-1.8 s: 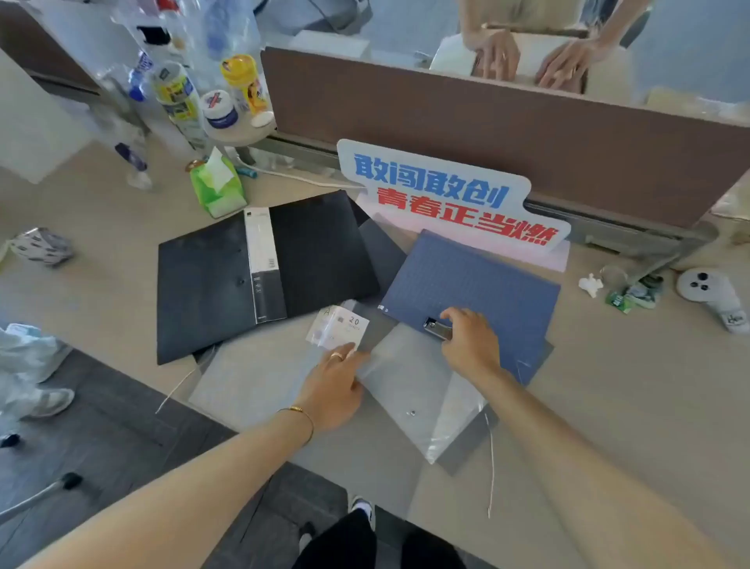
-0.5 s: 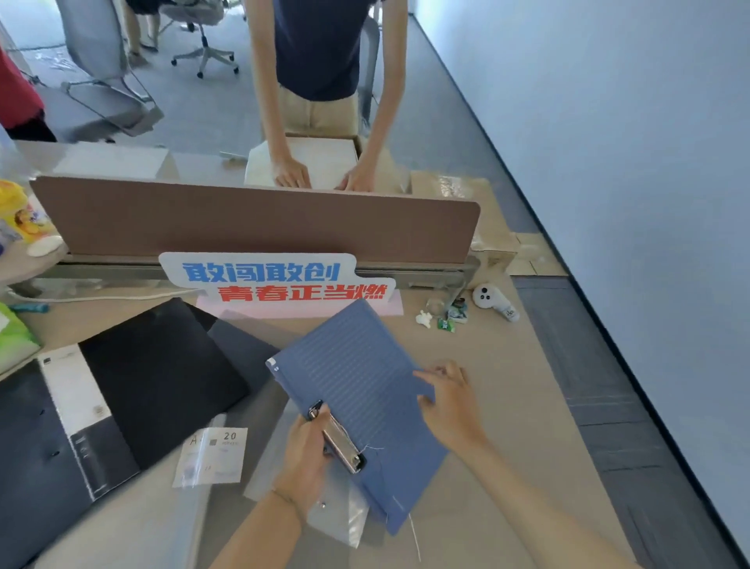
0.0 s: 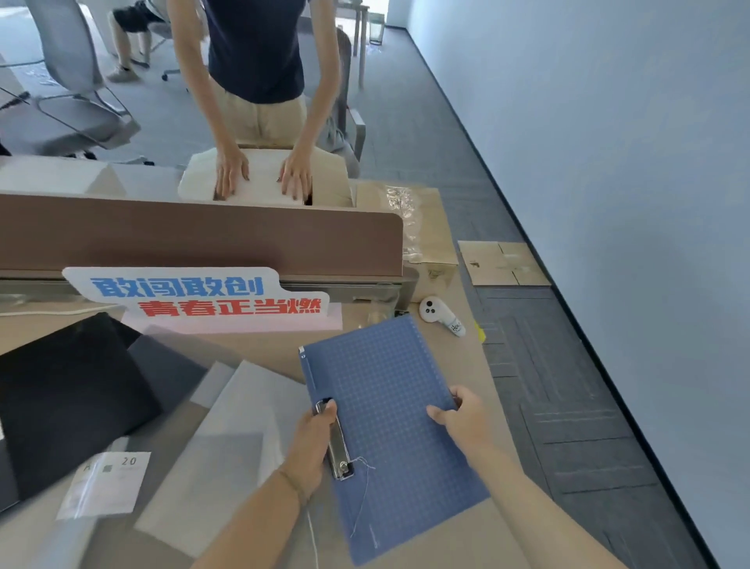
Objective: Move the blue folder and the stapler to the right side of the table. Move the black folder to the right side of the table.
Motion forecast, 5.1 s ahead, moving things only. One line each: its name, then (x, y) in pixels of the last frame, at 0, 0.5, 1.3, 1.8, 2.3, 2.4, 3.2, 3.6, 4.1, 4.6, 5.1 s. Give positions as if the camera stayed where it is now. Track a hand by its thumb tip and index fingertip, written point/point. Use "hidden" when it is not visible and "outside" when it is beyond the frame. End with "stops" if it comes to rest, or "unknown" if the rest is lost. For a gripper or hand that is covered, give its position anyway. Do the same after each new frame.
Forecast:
blue clipboard folder: (393, 428) (442, 420) (432, 419) (427, 407) stops
black folder with white spine label: (53, 411) (53, 411) (53, 411) (53, 411) (53, 411) (53, 411) (53, 411) (53, 411) outside outside (6, 367)
left hand: (334, 404)/(344, 409) (393, 415)/(407, 407) (395, 398)/(388, 396) (377, 386)/(366, 367) (220, 388)/(210, 365) (177, 403)/(168, 376) outside outside outside outside outside
right hand: (429, 407)/(437, 406) (471, 414)/(483, 404) (478, 422)/(474, 421) (452, 394)/(446, 362) (325, 382)/(319, 339) (282, 388)/(276, 345) (32, 497)/outside (46, 487)/(5, 452) outside outside outside

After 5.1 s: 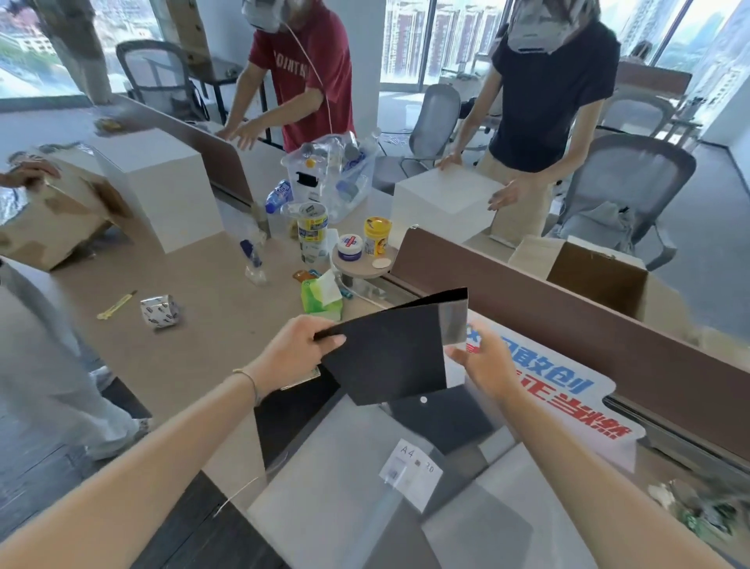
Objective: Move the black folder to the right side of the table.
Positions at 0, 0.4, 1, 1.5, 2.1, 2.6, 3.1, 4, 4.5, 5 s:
black folder with white spine label: (396, 350) (400, 393) (409, 394) (485, 379) (653, 509) outside outside outside outside outside
left hand: (343, 338)/(341, 348) (348, 323)/(340, 290) (395, 354)/(386, 352) (432, 373)/(422, 361) (597, 453)/(591, 438) outside/(711, 564) outside outside outside/(686, 540) (624, 483)/(618, 450)
right hand: (445, 346)/(453, 324) (446, 347)/(444, 344) (455, 349)/(487, 303) (529, 404)/(538, 390) outside outside outside outside outside outside

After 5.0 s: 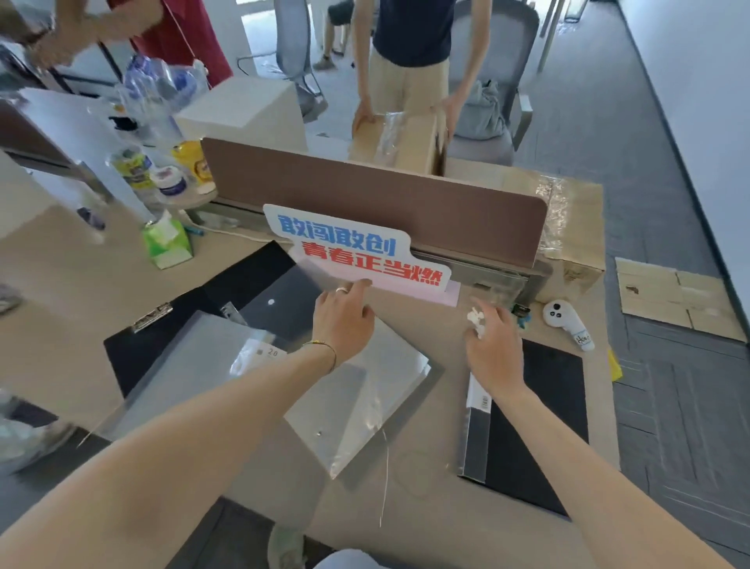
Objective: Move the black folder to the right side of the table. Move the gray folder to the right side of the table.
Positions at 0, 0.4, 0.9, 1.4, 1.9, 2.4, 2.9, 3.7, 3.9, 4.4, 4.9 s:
translucent gray folder: (205, 381) (205, 381) (205, 381) (205, 381) (218, 396) (179, 382) (139, 338) (239, 340) (304, 346) (465, 370) (525, 398)
left hand: (372, 303)/(372, 280) (239, 324)/(244, 300) (216, 390)/(205, 364) (245, 417)/(225, 380) (221, 397)/(223, 379) (146, 355)/(149, 364) (79, 323)/(86, 326) (195, 337)/(199, 331) (263, 335)/(263, 333) (406, 348)/(415, 348) (466, 378)/(465, 375)
right hand: (470, 331)/(471, 303) (336, 331)/(341, 300) (289, 391)/(291, 359) (267, 422)/(280, 384) (275, 408)/(286, 371) (265, 387)/(271, 358) (200, 329)/(214, 330) (302, 322)/(293, 308) (344, 328)/(359, 307) (532, 371)/(536, 350) (580, 412)/(593, 380)

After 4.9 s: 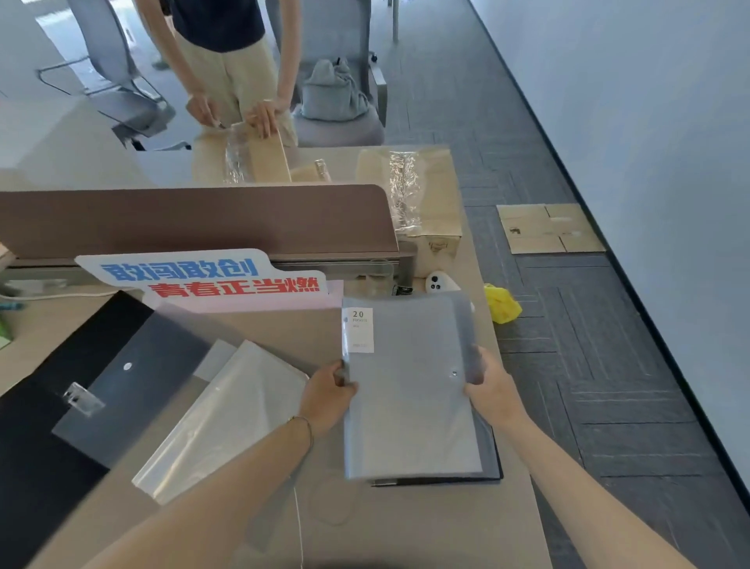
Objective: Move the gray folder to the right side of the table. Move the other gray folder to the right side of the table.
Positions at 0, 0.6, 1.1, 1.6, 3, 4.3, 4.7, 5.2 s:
translucent gray folder: (414, 387) (428, 396) stops
translucent gray folder: (205, 399) (205, 399) (205, 399) (205, 399) (205, 399) (231, 432) (272, 439) (277, 439)
left hand: (353, 388)/(352, 385) (373, 395)/(373, 387) (376, 397)/(376, 391) (338, 372)/(344, 355) (40, 432)/(54, 405) (137, 476)/(145, 459) (170, 477)/(198, 476) (203, 443)/(216, 444)
right hand: (462, 385)/(469, 349) (472, 394)/(476, 381) (471, 394)/(476, 388) (460, 365)/(452, 337) (251, 468)/(258, 426) (309, 476)/(298, 469) (338, 454)/(333, 449) (318, 468)/(329, 454)

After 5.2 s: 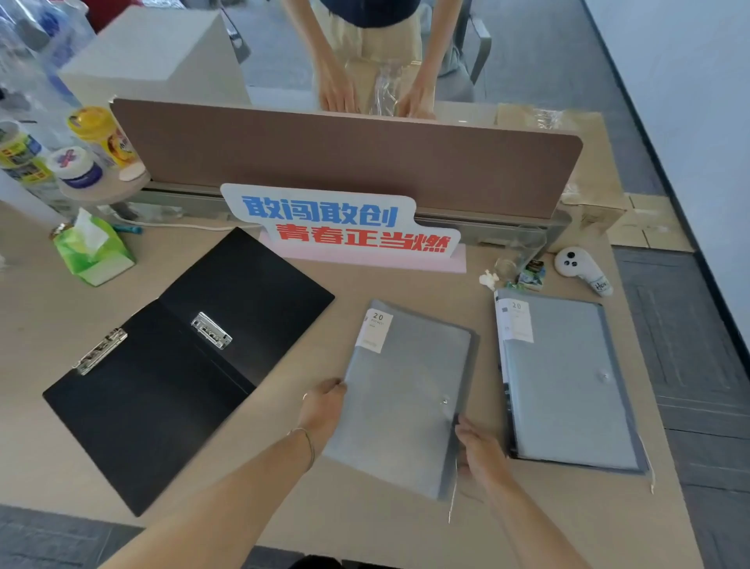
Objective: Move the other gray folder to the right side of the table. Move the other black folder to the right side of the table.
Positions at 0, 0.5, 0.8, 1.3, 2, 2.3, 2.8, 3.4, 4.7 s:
translucent gray folder: (402, 397) (405, 373) (399, 348) (551, 369) (653, 361) (645, 368) (643, 367) (265, 289) (265, 289)
left hand: (343, 389)/(356, 393) (352, 369)/(358, 364) (333, 344)/(338, 323) (434, 354)/(440, 334) (518, 378)/(511, 365) (517, 383)/(509, 370) (520, 384)/(512, 369) (485, 334)/(489, 315) (128, 417)/(124, 398)
right hand: (453, 431)/(456, 419) (450, 409)/(436, 408) (467, 374)/(465, 391) (607, 367)/(600, 365) (641, 383)/(636, 385) (628, 391)/(629, 383) (613, 403)/(625, 392) (589, 363)/(593, 328) (247, 343)/(233, 312)

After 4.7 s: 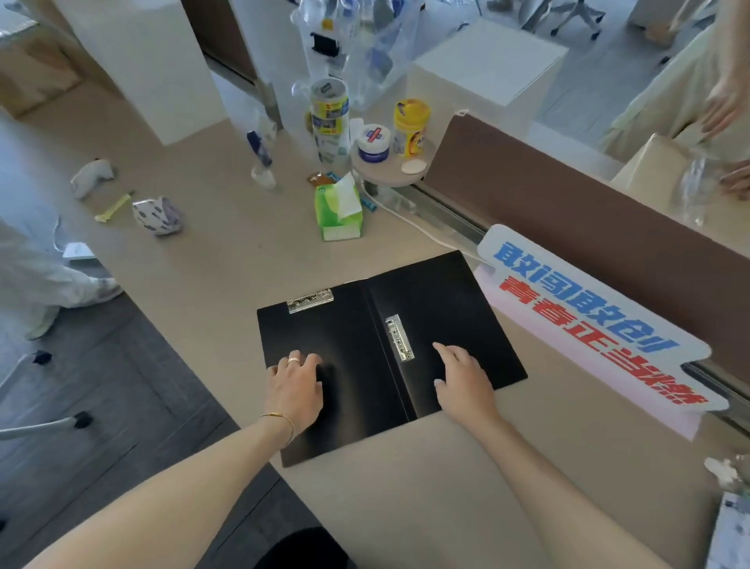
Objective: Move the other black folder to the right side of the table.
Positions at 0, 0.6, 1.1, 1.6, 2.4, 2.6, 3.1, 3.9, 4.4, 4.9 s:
black folder with metal clips: (387, 352) (391, 353) (360, 364) (402, 378) (401, 387) (404, 386) (461, 394) outside outside outside
left hand: (318, 381)/(318, 360) (274, 368)/(265, 363) (256, 315)/(257, 313) (396, 357)/(389, 333) (361, 371)/(358, 372) (368, 370)/(365, 368) (415, 375)/(419, 369) outside outside outside
right hand: (439, 379)/(439, 341) (412, 372)/(408, 338) (383, 403)/(379, 364) (459, 416)/(447, 393) (465, 435)/(459, 403) (465, 436)/(462, 400) (539, 417)/(552, 396) outside outside outside

